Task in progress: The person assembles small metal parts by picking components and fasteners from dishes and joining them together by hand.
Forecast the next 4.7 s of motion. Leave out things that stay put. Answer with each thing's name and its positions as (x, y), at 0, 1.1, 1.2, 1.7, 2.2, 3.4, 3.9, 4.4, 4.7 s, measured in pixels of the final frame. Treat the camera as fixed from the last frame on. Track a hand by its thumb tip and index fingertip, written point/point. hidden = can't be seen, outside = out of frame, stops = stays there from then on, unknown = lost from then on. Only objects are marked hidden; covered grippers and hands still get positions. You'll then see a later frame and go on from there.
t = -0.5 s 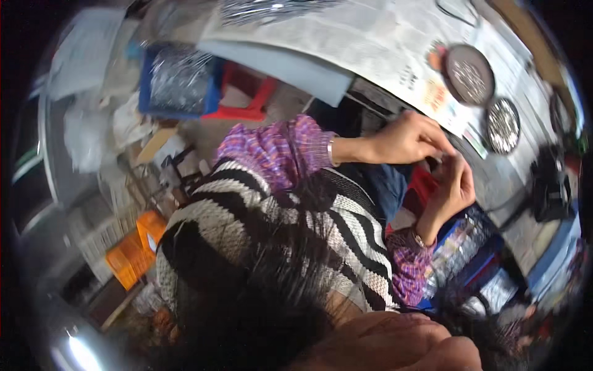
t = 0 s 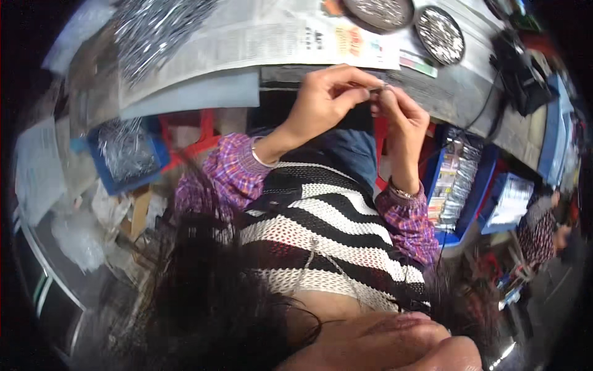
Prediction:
slim metal strip: (378, 91) (393, 102) (391, 101) (389, 95) (385, 97) (225, 82) (204, 92) (274, 49) (342, 42)
left hand: (370, 93)/(381, 85) (377, 106)/(391, 98) (375, 103)/(390, 97) (375, 99)/(390, 91) (374, 99)/(389, 91) (230, 80)/(235, 79) (206, 92)/(199, 96) (268, 47)/(270, 47) (340, 38)/(338, 33)
right hand: (386, 94)/(379, 87) (393, 105)/(393, 103) (393, 103)/(393, 99) (397, 98)/(389, 95) (392, 99)/(386, 95) (408, 96)/(401, 93) stops

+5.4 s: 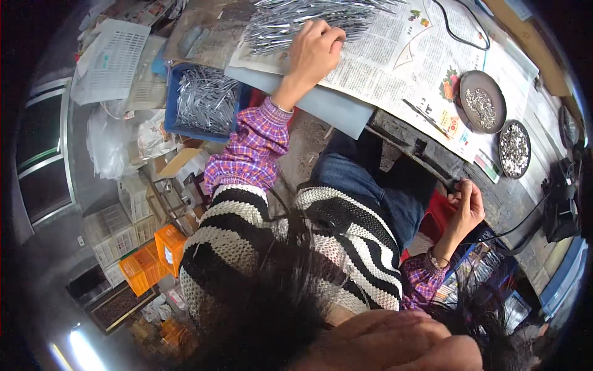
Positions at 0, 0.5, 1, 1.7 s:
slim metal strip: hidden (392, 75) (451, 182) (482, 184)
left hand: (341, 42)/(343, 38) (386, 76)/(391, 68) (449, 175)/(461, 172) (488, 115)/(505, 113)
right hand: (469, 183)/(463, 179) (456, 183)/(460, 172) (439, 188)/(439, 178) (473, 198)/(481, 192)

